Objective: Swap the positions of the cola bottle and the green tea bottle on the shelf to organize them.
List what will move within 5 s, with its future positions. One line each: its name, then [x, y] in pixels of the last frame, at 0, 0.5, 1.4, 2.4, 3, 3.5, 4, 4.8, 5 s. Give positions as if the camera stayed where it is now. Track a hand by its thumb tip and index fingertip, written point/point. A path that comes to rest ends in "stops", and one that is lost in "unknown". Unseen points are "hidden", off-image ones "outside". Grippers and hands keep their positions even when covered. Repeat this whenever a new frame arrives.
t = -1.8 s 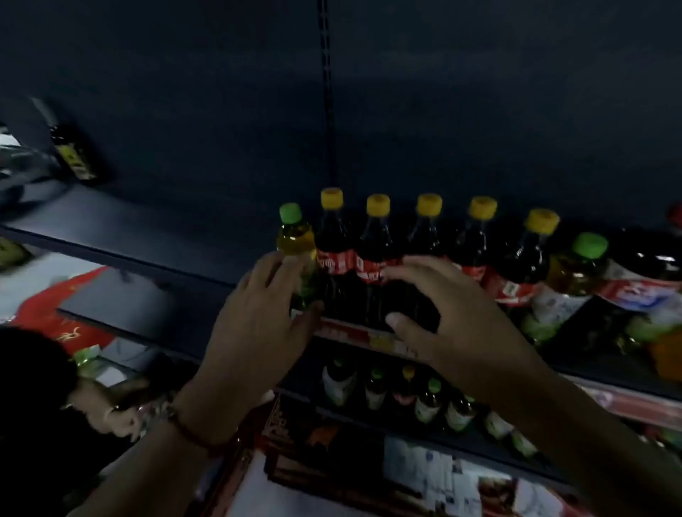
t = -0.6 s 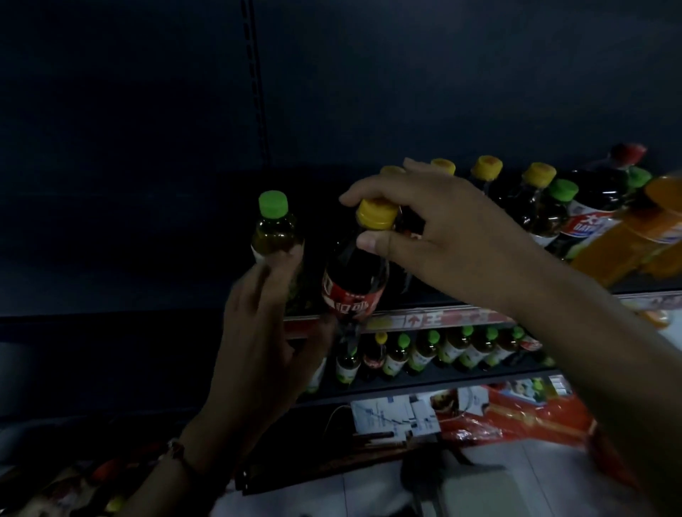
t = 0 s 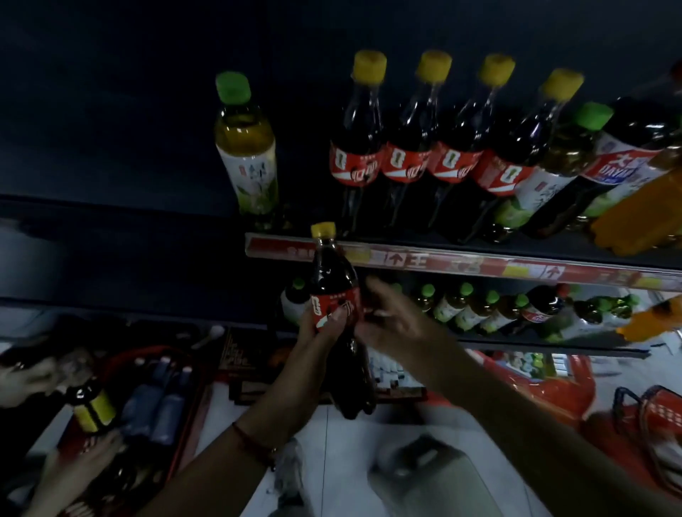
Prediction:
yellow-capped cola bottle: [339, 318] [407, 367] [393, 336] [332, 305] [336, 301] stops
yellow-capped cola bottle: [356, 158] [356, 158] [356, 158] [356, 158] [356, 158] [356, 158] [356, 158] [349, 154] [361, 182]
green tea bottle: [337, 305] [337, 305] [345, 311] [317, 416] [320, 402] [334, 339] [306, 220] [298, 176] [297, 167]
left hand: [345, 313]/[349, 291] [409, 376]/[407, 367] [352, 309]/[336, 286] [330, 415]/[282, 417] [332, 402]/[279, 397] [352, 350]/[329, 339] [334, 243]/[307, 184] [337, 194]/[302, 136] [328, 182]/[294, 132]
right hand: [356, 329]/[360, 283] [414, 415]/[415, 396] [389, 363]/[387, 336] [320, 326]/[335, 304] [339, 382]/[332, 356] [344, 376]/[346, 350] [345, 267]/[353, 223] [365, 124]/[352, 60] [379, 166]/[375, 115]

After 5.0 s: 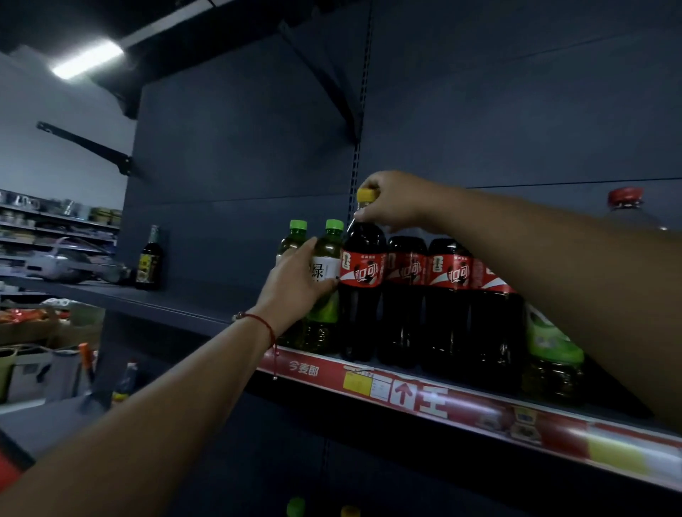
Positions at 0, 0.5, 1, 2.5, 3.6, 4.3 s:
yellow-capped cola bottle: [362, 277] [394, 304] outside outside outside outside
left hand: [338, 280]/[322, 239] [388, 284]/[385, 265] outside outside outside outside
right hand: [353, 214]/[356, 198] [425, 222]/[427, 212] outside outside outside outside

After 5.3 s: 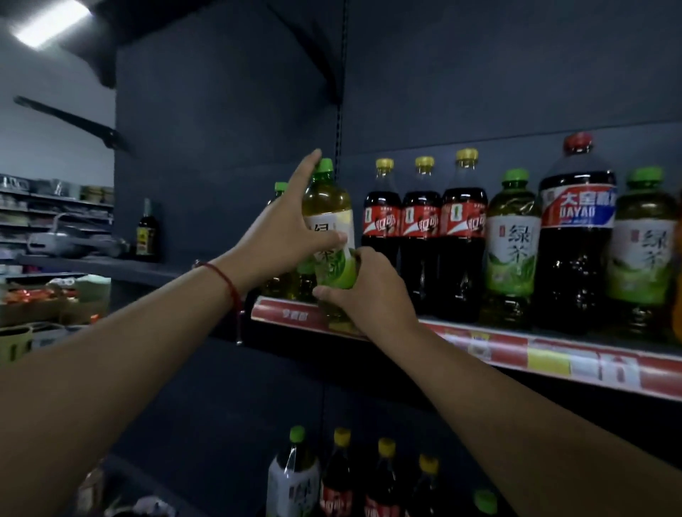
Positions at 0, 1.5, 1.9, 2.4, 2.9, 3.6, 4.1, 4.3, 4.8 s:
yellow-capped cola bottle: [382, 232] [408, 232] [436, 352] outside outside outside outside outside outside
green tea bottle: [485, 504] [485, 504] [485, 504] [485, 504] [485, 504] outside outside outside outside
left hand: [346, 239]/[319, 147] [378, 236]/[372, 211] [471, 391]/[451, 335] outside outside outside/[485, 474] outside outside outside
right hand: [310, 288]/[341, 265] [424, 142]/[430, 131] [457, 244]/[456, 232] outside outside outside outside outside outside

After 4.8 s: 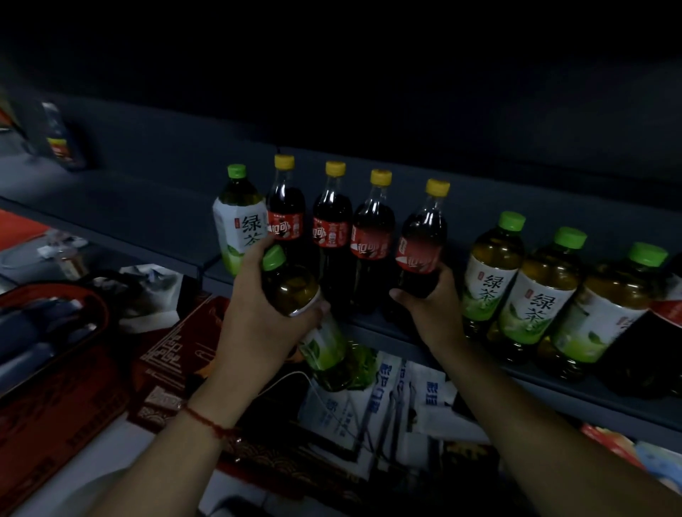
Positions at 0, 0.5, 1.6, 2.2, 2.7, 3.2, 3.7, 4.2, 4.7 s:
yellow-capped cola bottle: hidden hidden hidden outside hidden hidden [467, 30] [415, 309] [430, 356]
green tea bottle: [307, 318] [319, 278] outside outside outside outside stops
left hand: [330, 307]/[281, 235] [327, 239]/[265, 182] outside outside outside unknown
right hand: [390, 291]/[424, 260] [337, 343]/[352, 278] outside outside unknown

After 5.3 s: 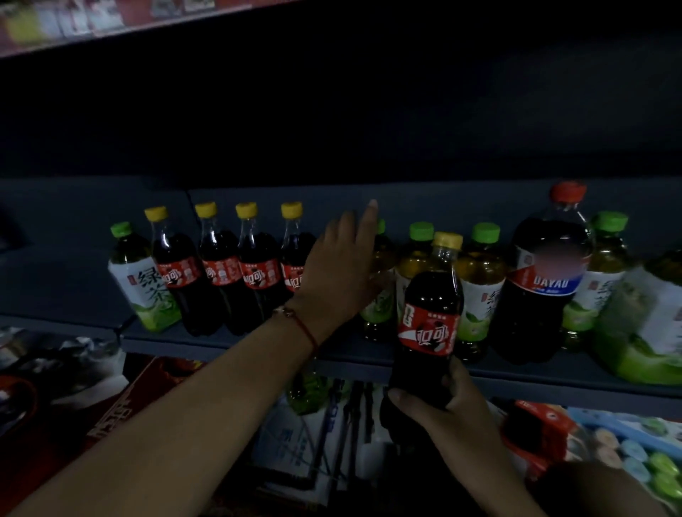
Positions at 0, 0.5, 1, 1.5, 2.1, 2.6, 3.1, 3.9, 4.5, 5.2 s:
yellow-capped cola bottle: [427, 339] [428, 340] [353, 283] [351, 275] stops
yellow-capped cola bottle: outside outside outside outside outside outside outside outside outside [277, 327]
green tea bottle: [378, 282] [362, 298] [230, 358] [224, 360] [44, 98] outside outside outside stops
left hand: [391, 275]/[367, 198] [380, 303]/[360, 249] [233, 351]/[171, 293] [214, 346]/[150, 291] outside unknown
right hand: [388, 391]/[414, 352] [390, 396]/[413, 352] [329, 334]/[336, 302] [328, 324]/[352, 290] [57, 217]/[64, 124] outside outside unknown

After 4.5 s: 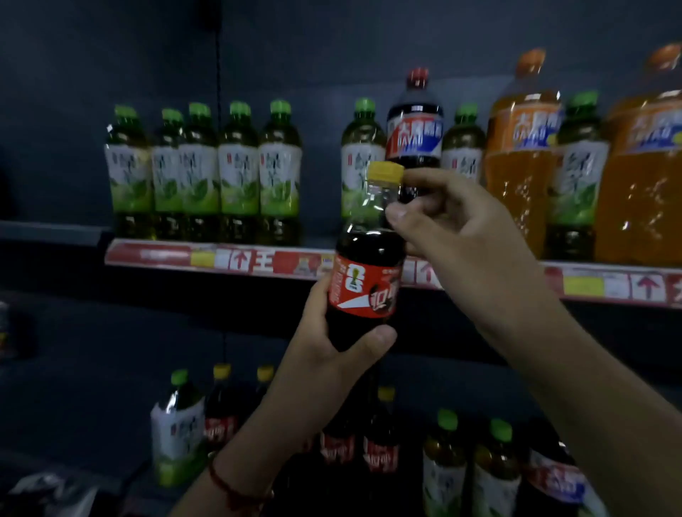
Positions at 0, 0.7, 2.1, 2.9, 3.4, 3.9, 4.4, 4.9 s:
yellow-capped cola bottle: [364, 293] [330, 499] outside [474, 515] [435, 436] [426, 428] stops
green tea bottle: [443, 471] [443, 471] [449, 489] outside outside outside [320, 322] [305, 162]
left hand: [395, 330]/[368, 273] [330, 501]/[331, 492] [475, 487]/[447, 401] outside/[352, 487] outside/[275, 503] outside/[284, 463] [343, 309]/[298, 203] [332, 143]/[310, 57]
right hand: [388, 205]/[395, 174] outside outside outside [399, 500]/[425, 472] outside [306, 410]/[331, 337] [289, 209]/[312, 185]

